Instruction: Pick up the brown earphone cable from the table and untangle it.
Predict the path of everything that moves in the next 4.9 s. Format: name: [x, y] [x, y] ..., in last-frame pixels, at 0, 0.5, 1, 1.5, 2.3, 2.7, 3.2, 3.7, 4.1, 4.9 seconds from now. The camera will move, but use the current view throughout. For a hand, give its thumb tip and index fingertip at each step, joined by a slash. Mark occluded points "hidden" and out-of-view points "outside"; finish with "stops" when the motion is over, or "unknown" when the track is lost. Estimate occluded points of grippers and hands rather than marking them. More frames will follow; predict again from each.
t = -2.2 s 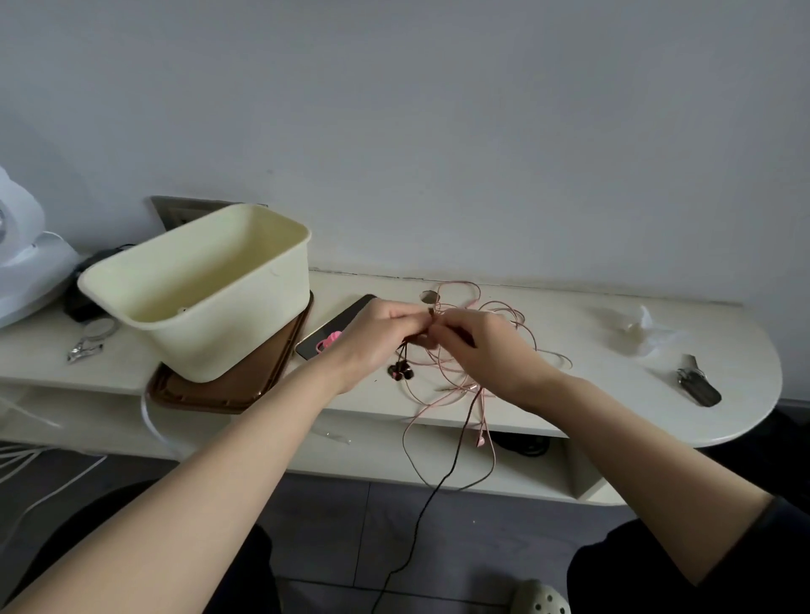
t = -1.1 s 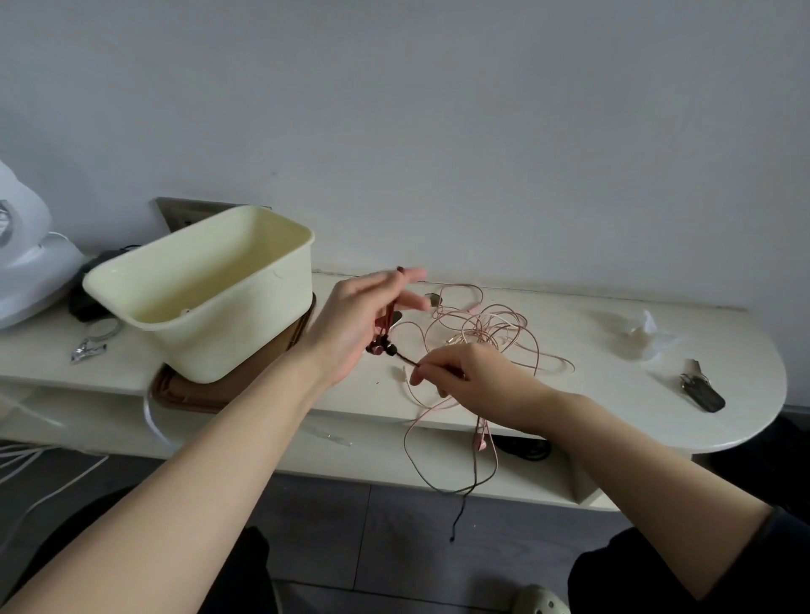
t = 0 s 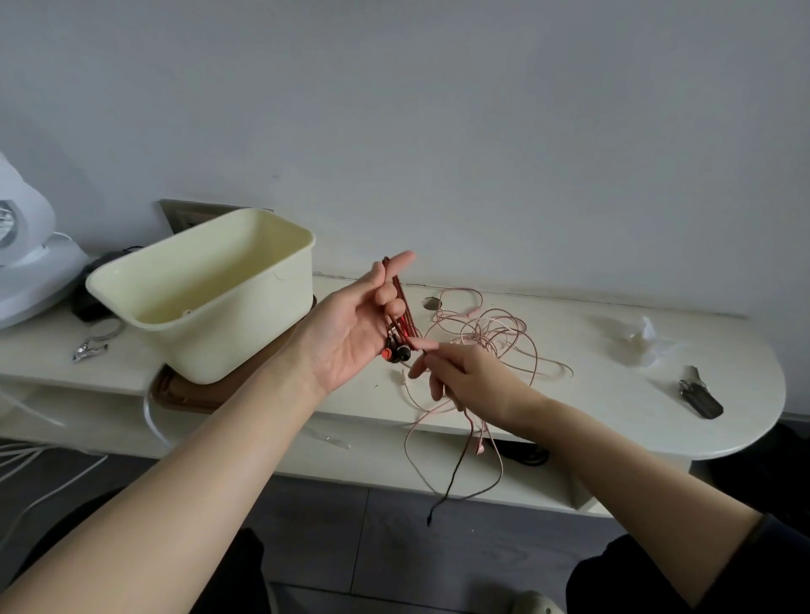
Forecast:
brown earphone cable: [400, 317] [404, 368] [427, 353] [375, 320] [399, 384] [417, 385] [428, 366] [425, 366] [417, 370] [424, 389]
left hand: [389, 266]/[418, 262] [419, 344]/[433, 372] [430, 312]/[468, 314] [377, 271]/[406, 266] [421, 357]/[413, 373] [416, 356]/[418, 375] [429, 379]/[426, 390] [424, 373]/[431, 392] [405, 356]/[418, 376] [425, 352]/[434, 374]
right hand: [426, 353]/[411, 380] [428, 342]/[435, 370] [448, 325]/[451, 350] [414, 375]/[402, 388] [418, 364]/[401, 348] [425, 360]/[430, 365] [445, 339]/[443, 350] [438, 339]/[436, 353] [433, 339]/[423, 355] [431, 338]/[420, 358]

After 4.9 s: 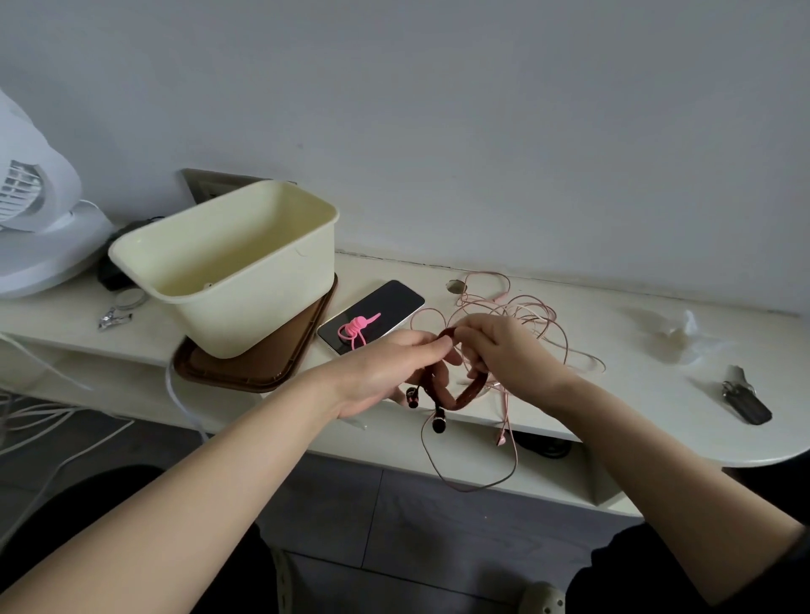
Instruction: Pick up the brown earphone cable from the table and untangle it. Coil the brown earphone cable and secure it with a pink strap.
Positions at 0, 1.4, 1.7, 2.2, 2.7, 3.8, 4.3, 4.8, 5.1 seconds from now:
brown earphone cable: [449, 377] [431, 366] [425, 364] [371, 338] [336, 298] [353, 306] stops
left hand: [452, 339]/[460, 363] [452, 365]/[453, 389] [437, 358]/[447, 380] [371, 329]/[376, 364] [333, 302]/[341, 314] [347, 304]/[358, 318] [347, 304]/[358, 315] [349, 306]/[359, 321] [350, 302]/[362, 314]
right hand: [458, 324]/[445, 344] [453, 343]/[442, 345] [446, 346]/[437, 347] [405, 341]/[391, 328] [353, 327]/[356, 322] [389, 309]/[384, 312] [361, 331]/[362, 340] stops

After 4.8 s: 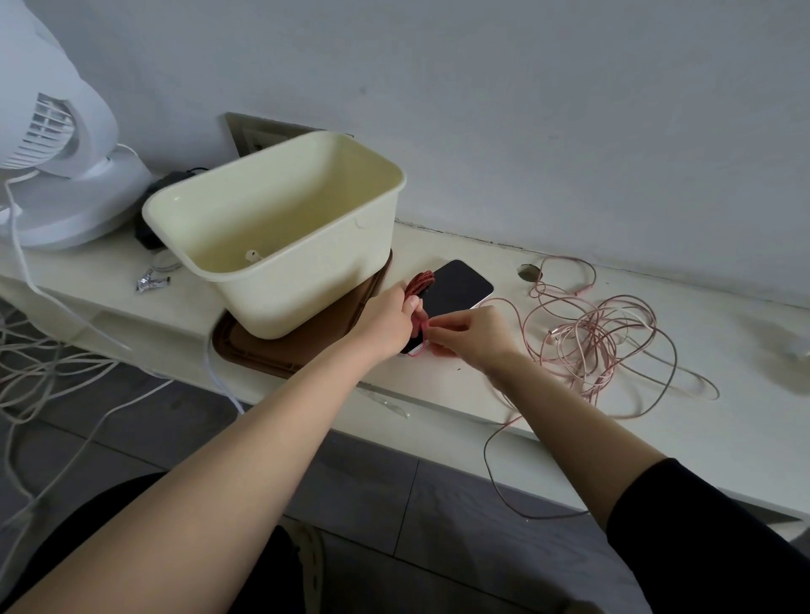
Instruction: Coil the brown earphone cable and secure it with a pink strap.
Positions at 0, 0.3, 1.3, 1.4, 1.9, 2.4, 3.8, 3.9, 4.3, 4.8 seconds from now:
brown earphone cable: [415, 290] [417, 288] [462, 254] [497, 280] [516, 341] [503, 342] [551, 343] [551, 342] [531, 359] [530, 345]
pink strap: [424, 324] [424, 321] [515, 285] [516, 308] [545, 364] [544, 358] [540, 333] [539, 330] [536, 322] [543, 310]
left hand: [409, 290]/[418, 307] [411, 286]/[421, 300] [457, 251]/[469, 278] [493, 278]/[506, 310] [518, 337]/[529, 368] [506, 341]/[517, 369] [535, 336]/[538, 370] [540, 338]/[542, 378] [541, 323]/[563, 359] [540, 305]/[560, 341]
right hand: [426, 329]/[421, 326] [425, 324]/[423, 324] [520, 270]/[506, 275] [521, 295]/[505, 302] [533, 347]/[534, 357] [529, 336]/[528, 343] [533, 338]/[532, 352] [535, 337]/[533, 347] [538, 332]/[533, 338] [545, 320]/[537, 321]

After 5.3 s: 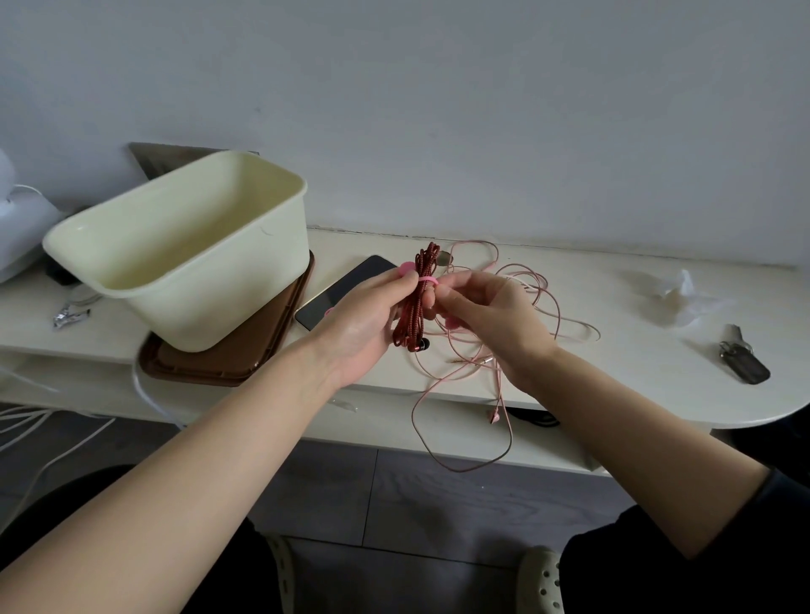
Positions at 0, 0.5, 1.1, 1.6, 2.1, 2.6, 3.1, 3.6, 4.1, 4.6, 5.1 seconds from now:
brown earphone cable: [416, 301] [428, 302] [421, 295] [437, 297] [440, 314] [439, 318] [436, 307] [422, 295] [427, 306] [440, 317] [451, 296]
pink strap: [425, 280] [430, 288] [420, 280] [429, 287] [438, 306] [439, 319] [438, 304] [426, 303] [428, 303] [436, 310] [441, 283]
left hand: [418, 271]/[436, 285] [433, 281]/[446, 281] [427, 273]/[442, 276] [431, 282]/[438, 285] [428, 308]/[440, 309] [434, 304]/[442, 305] [430, 292]/[441, 289] [420, 288]/[426, 300] [418, 302]/[427, 305] [430, 308]/[443, 303] [435, 285]/[450, 288]
right hand: [434, 287]/[428, 294] [438, 294]/[433, 295] [419, 311]/[408, 287] [434, 291]/[430, 315] [438, 299]/[440, 332] [433, 306]/[416, 335] [435, 295]/[425, 325] [413, 318]/[427, 309] [438, 298]/[439, 301] [441, 299]/[431, 309] [448, 313]/[434, 308]

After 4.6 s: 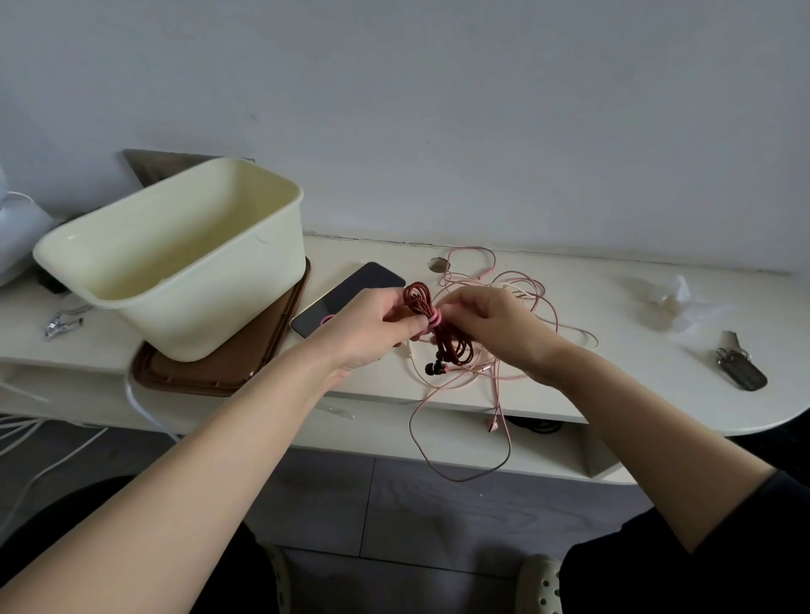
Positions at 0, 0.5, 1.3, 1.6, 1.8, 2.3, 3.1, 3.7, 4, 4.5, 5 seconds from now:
brown earphone cable: [438, 327] [449, 305] [436, 311] [427, 309] [435, 313] [447, 343] [431, 329] [433, 325] [430, 329] [428, 323] [434, 294]
pink strap: [434, 319] [439, 292] [427, 303] [432, 308] [430, 313] [428, 301] [433, 318] [434, 304] [435, 307] [434, 299] [421, 289]
left hand: [428, 317]/[441, 312] [433, 295]/[448, 297] [419, 301]/[434, 307] [426, 307]/[440, 309] [426, 308]/[433, 310] [433, 327]/[443, 313] [433, 315]/[426, 294] [437, 309]/[427, 286] [438, 306]/[430, 293] [437, 297]/[434, 289] [415, 289]/[427, 277]
right hand: [439, 308]/[429, 318] [446, 322]/[432, 318] [466, 298]/[442, 330] [423, 316]/[424, 312] [433, 318]/[430, 301] [425, 311]/[432, 307] [441, 322]/[426, 314] [433, 311]/[429, 299] [439, 314]/[429, 298] [438, 307]/[427, 297] [414, 310]/[410, 306]

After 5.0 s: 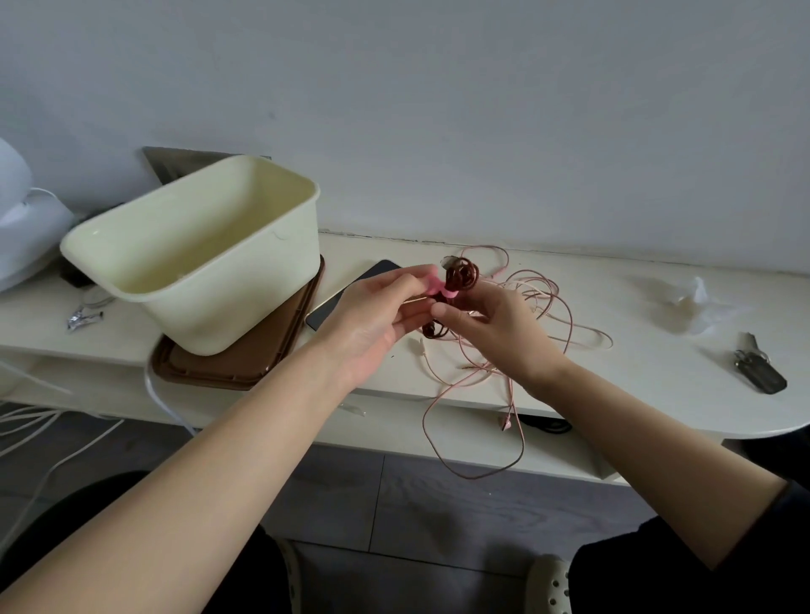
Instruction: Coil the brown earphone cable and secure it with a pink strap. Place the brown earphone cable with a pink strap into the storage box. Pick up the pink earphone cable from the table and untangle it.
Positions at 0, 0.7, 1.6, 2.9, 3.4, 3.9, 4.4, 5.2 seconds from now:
brown earphone cable: [451, 291] [318, 241] hidden [212, 258] hidden hidden hidden hidden
pink strap: [438, 286] [313, 243] hidden hidden hidden hidden hidden hidden
pink earphone cable: [516, 304] [516, 304] [516, 304] [497, 302] [506, 305] [516, 312] [505, 314] [493, 312]
left hand: [431, 286]/[444, 275] [240, 251]/[249, 238] [169, 284]/[192, 267] [414, 319]/[405, 319] [440, 329]/[437, 319] [447, 334]/[435, 344] [407, 330]/[406, 336] [462, 312]/[441, 293]
right hand: [430, 307]/[426, 303] [326, 233]/[304, 257] [232, 211]/[237, 225] [494, 305]/[486, 300] [463, 334]/[466, 320] [494, 348]/[490, 337] [487, 354]/[487, 348] [487, 300]/[498, 286]

